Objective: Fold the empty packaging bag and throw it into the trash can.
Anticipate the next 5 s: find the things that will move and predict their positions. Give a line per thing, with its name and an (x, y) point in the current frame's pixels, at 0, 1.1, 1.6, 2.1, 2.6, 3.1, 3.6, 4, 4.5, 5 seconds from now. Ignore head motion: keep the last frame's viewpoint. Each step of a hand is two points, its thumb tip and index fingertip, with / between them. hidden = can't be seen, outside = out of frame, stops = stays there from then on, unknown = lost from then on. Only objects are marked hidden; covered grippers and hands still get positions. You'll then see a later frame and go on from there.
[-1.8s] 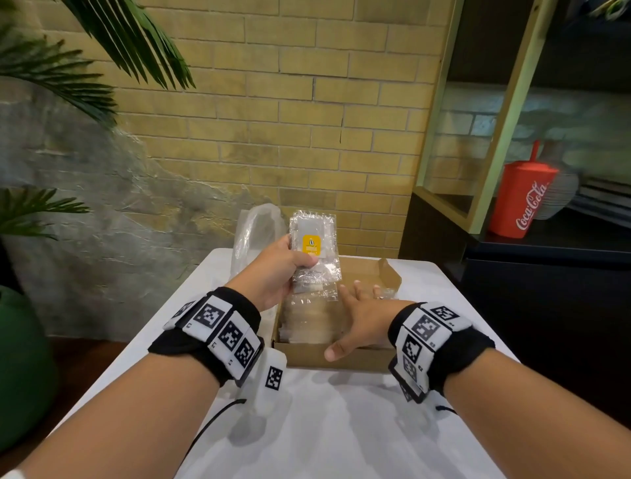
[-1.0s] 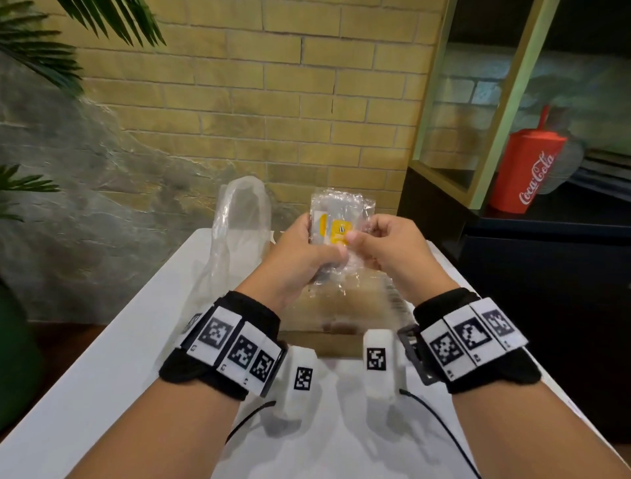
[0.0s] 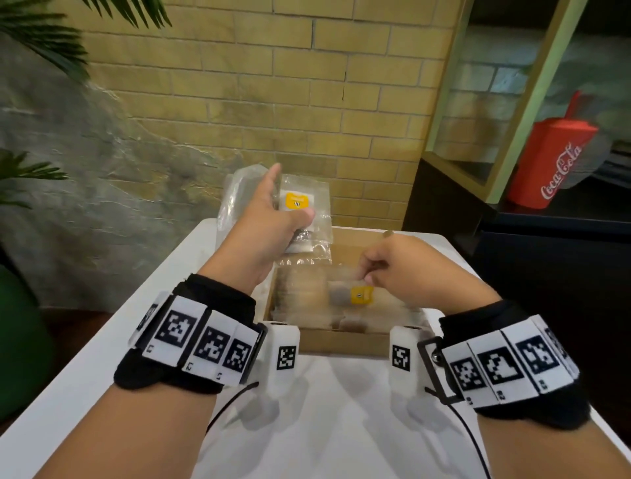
small bunch of tea sachets: (304, 212) (332, 216) (300, 202) (300, 200) (354, 220) (406, 197) (391, 208) (407, 195) (403, 195) (373, 219)
yellow-label tea sachet: hidden (356, 212) (352, 292) hidden hidden hidden hidden hidden hidden hidden
yellow-label tea sachet: hidden hidden hidden hidden hidden (352, 211) (345, 246) (341, 280) hidden hidden
left hand: (315, 210)/(283, 162) (337, 223)/(320, 177) (297, 207)/(267, 158) (297, 202)/(262, 155) (355, 237)/(359, 207) (341, 239)/(333, 217) (350, 245)/(339, 233) (336, 281)/(352, 279) (329, 289)/(337, 292) (352, 249)/(345, 234)
right hand: (367, 272)/(354, 278) (369, 228)/(374, 222) (368, 276)/(353, 278) (361, 295)/(345, 286) (349, 226)/(351, 228) (395, 204)/(400, 198) (390, 213)/(394, 199) (411, 200)/(422, 182) (408, 200)/(414, 187) (379, 217)/(384, 205)

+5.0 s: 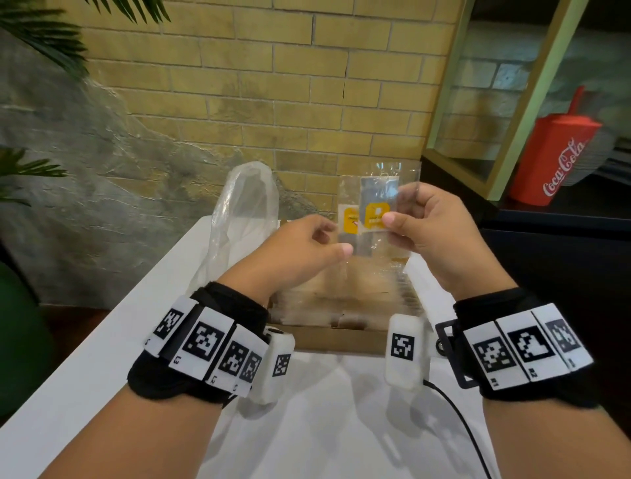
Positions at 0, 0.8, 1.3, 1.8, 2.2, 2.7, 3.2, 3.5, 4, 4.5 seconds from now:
translucent plastic bag: (241, 212) (241, 212) (241, 212) (263, 199) (260, 196) (239, 175) (228, 162) (240, 167) (262, 158) (305, 147)
yellow-label tea sachet: (348, 222) (331, 203) (354, 242) (359, 276) hidden hidden hidden hidden hidden hidden
left hand: (351, 245)/(344, 230) (316, 224)/(328, 215) (314, 214)/(322, 203) (270, 221)/(249, 208) (244, 202)/(228, 151) (244, 182)/(205, 90) (243, 172)/(203, 74) (231, 169)/(207, 64) (248, 160)/(221, 45) (290, 180)/(276, 35)
right hand: (379, 212)/(384, 200) (359, 246)/(359, 211) (365, 235)/(353, 228) (370, 259)/(350, 254) (342, 289)/(335, 259) (325, 339)/(338, 266) (330, 351)/(346, 274) (320, 330)/(343, 263) (294, 237)/(296, 252) (295, 224)/(325, 209)

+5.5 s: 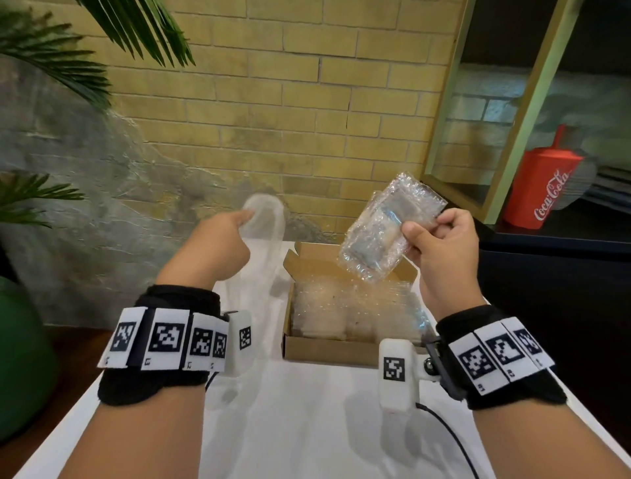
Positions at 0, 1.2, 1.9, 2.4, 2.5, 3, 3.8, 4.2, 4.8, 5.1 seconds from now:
translucent plastic bag: (256, 262) (203, 283) stops
thick bunch of tea sachets: (387, 227) (352, 244) (382, 239) (359, 234) (348, 239) (300, 213) (305, 216) stops
yellow-label tea sachet: hidden hidden hidden hidden (377, 217) (359, 276) (357, 283) (357, 284) (349, 292) (346, 295)
left hand: (226, 245)/(253, 201) (357, 245)/(355, 215) (346, 199)/(359, 218) (357, 229)/(363, 222) (347, 227)/(352, 223) (297, 202)/(301, 199) (302, 206)/(306, 201) stops
right hand: (406, 224)/(437, 218) (371, 238)/(391, 204) (384, 238)/(373, 246) (371, 237)/(370, 237) (380, 238)/(378, 245) (384, 263)/(376, 257) (383, 266)/(370, 265) (386, 263)/(378, 258) (376, 280)/(356, 277) (345, 293)/(340, 265)

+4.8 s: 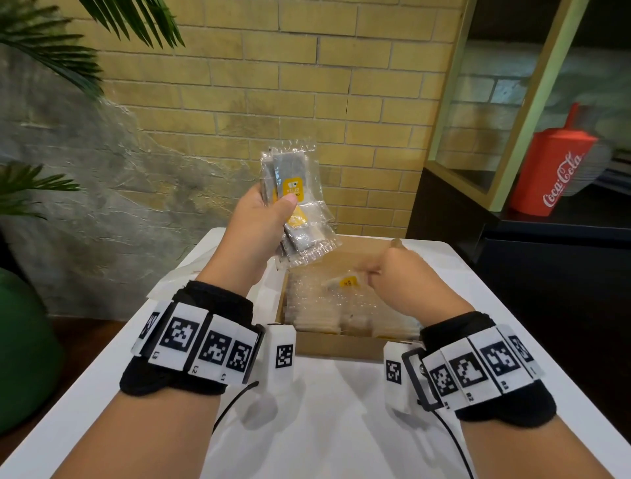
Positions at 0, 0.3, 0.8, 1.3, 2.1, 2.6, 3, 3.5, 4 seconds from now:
thick bunch of tea sachets: (298, 203) (298, 203) (301, 203) (298, 197) (330, 220) (279, 207) (292, 209) (298, 215) (306, 215)
left hand: (294, 193)/(299, 187) (296, 193)/(300, 187) (298, 193)/(303, 188) (296, 188)/(303, 180) (334, 209)/(336, 207) (280, 199)/(277, 180) (294, 201)/(293, 185) (300, 207)/(299, 191) (311, 199)/(309, 190)
right hand: (372, 270)/(353, 267) (339, 285)/(335, 255) (328, 289)/(325, 254) (329, 310)/(341, 263) (332, 211)/(345, 200) (374, 257)/(369, 251) (349, 298)/(347, 266) (359, 244)/(340, 209) (337, 226)/(343, 200)

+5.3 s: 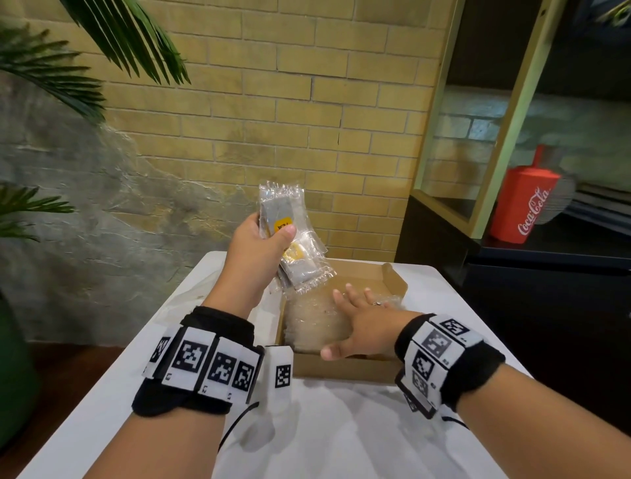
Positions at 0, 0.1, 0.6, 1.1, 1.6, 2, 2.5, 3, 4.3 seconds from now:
thick bunch of tea sachets: (292, 237) (291, 237) (312, 245) (307, 244) (290, 234) (290, 235) (295, 235) (297, 236) (340, 252)
yellow-label tea sachet: hidden hidden hidden (350, 224) (341, 292) (349, 292) hidden hidden hidden
left hand: (294, 224)/(294, 214) (294, 224)/(294, 214) (320, 235)/(320, 224) (309, 252)/(305, 232) (289, 240)/(287, 219) (290, 243)/(289, 220) (296, 243)/(293, 221) (297, 244)/(297, 222) (325, 252)/(331, 239)
right hand: (320, 358)/(332, 290) (321, 357)/(333, 290) (321, 260)/(325, 245) (362, 247)/(359, 239) (370, 287)/(359, 285) (374, 276)/(368, 286) (345, 320)/(346, 289) (333, 346)/(348, 302) (354, 279)/(353, 263)

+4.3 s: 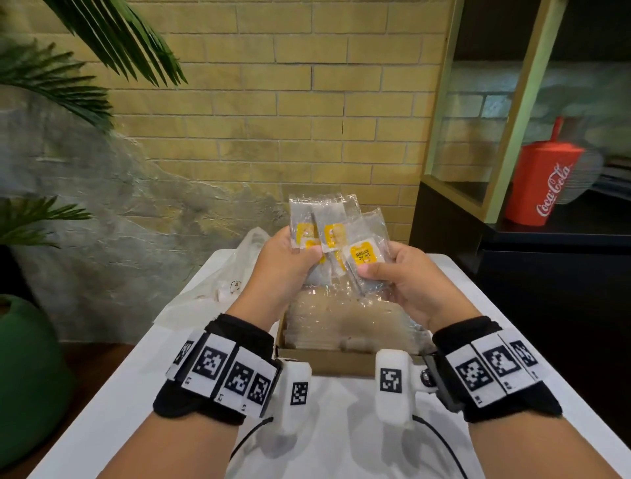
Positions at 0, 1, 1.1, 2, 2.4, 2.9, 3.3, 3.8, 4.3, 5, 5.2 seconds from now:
thick bunch of tea sachets: (337, 245) (422, 207) (425, 207) (422, 208) (414, 214) (377, 233) (356, 233) (305, 225) (304, 218) (300, 217) (299, 217)
yellow-label tea sachet: hidden (348, 261) (349, 266) (355, 287) hidden hidden hidden hidden hidden hidden hidden
yellow-label tea sachet: (366, 259) (433, 226) (435, 225) (433, 229) (425, 231) (393, 249) (393, 240) (372, 259) (361, 284) hidden hidden
left hand: (321, 246)/(326, 231) (326, 258)/(326, 263) (329, 263)/(328, 267) (337, 275)/(352, 267) (357, 300)/(343, 277) (382, 225)/(383, 232) (361, 240)/(365, 237) (309, 228)/(303, 233) (306, 223)/(298, 229) stops
right hand: (353, 272)/(352, 255) (416, 231)/(418, 223) (418, 232)/(420, 224) (417, 234)/(417, 225) (412, 237)/(411, 229) (383, 259)/(378, 251) (381, 247)/(382, 240) (378, 252)/(361, 254) (376, 267)/(362, 274) (332, 341)/(344, 297) (329, 343)/(344, 296)

